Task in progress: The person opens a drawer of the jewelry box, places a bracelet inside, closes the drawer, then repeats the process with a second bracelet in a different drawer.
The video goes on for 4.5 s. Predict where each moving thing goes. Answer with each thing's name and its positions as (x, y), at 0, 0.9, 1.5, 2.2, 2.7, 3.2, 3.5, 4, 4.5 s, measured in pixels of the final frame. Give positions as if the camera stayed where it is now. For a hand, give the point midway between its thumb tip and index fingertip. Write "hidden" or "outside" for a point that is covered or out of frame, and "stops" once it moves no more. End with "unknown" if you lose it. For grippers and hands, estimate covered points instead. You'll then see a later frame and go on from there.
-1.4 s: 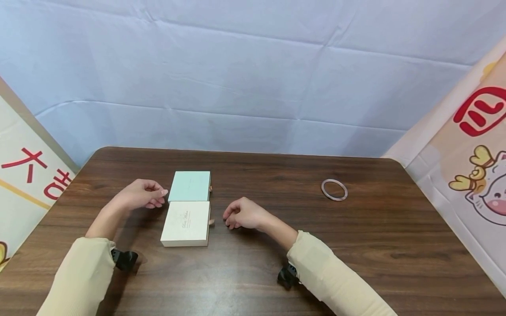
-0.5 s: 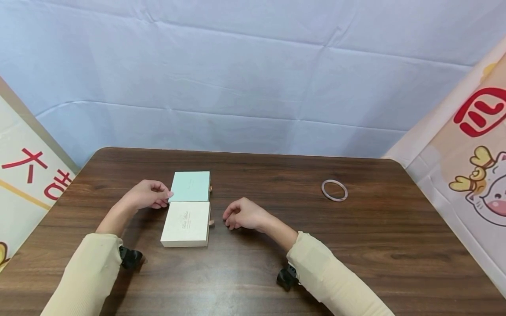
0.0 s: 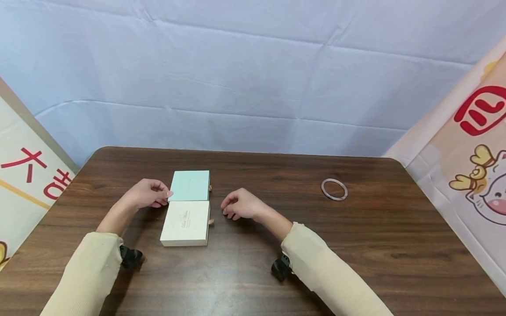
right hand: (229, 210) (220, 196) (219, 197) (219, 194) (219, 193) (221, 192) (222, 192) (226, 191) (232, 190)

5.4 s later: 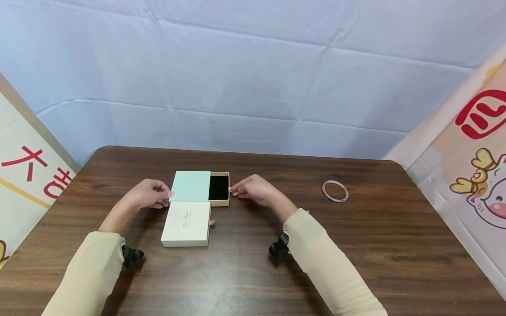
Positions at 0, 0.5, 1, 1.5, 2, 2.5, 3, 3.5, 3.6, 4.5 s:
tan jewelry box drawer with black lining: (219, 189) (222, 188) (225, 189) (230, 189) stops
right hand: (241, 191) (246, 191) (252, 191) (258, 191) (260, 191) (260, 190) (274, 182) (297, 172) (303, 170) (346, 174)

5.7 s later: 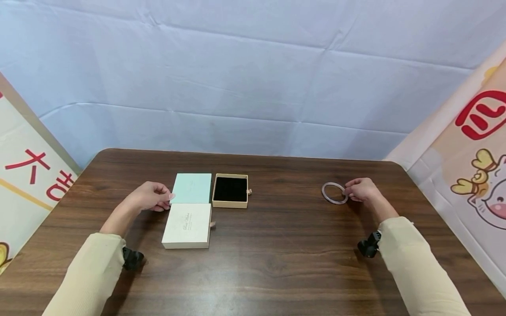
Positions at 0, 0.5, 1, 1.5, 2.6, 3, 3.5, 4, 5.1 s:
pale translucent bangle bracelet: (335, 193) (335, 197) (334, 198) (332, 199) (321, 194) (312, 186) (299, 180) (284, 180) (254, 183)
right hand: (349, 189) (349, 193) (348, 195) (346, 197) (338, 191) (329, 183) (317, 179) (303, 176) (272, 179)

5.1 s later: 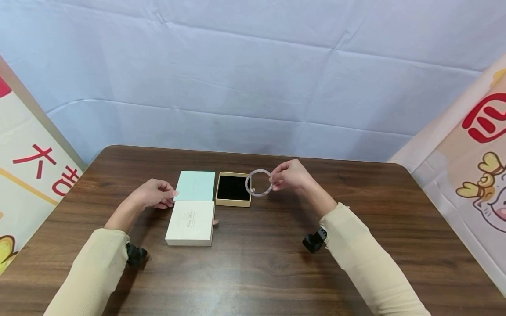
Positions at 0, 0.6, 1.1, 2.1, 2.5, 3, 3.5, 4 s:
pale translucent bangle bracelet: (259, 183) (250, 186) (248, 186) (246, 186) (245, 186) (240, 185) (233, 186) (230, 189)
right hand: (275, 178) (266, 180) (264, 181) (263, 180) (261, 178) (256, 178) (251, 181) (255, 183)

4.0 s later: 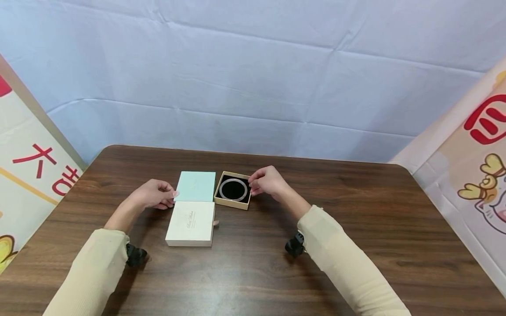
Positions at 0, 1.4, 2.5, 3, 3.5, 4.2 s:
right hand: (256, 184) (258, 191) (256, 192) (256, 194) (253, 194) (252, 192)

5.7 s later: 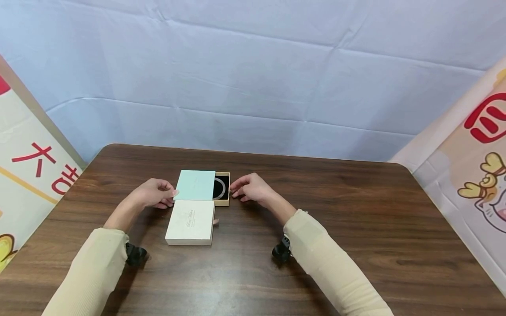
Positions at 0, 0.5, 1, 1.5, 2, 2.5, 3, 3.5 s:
left hand: (183, 194) (183, 195) (183, 194) (184, 195) (184, 195) (183, 195) (182, 194) (173, 174)
right hand: (240, 191) (236, 192) (228, 194) (226, 195) (235, 193) (254, 189) (273, 185) (309, 164)

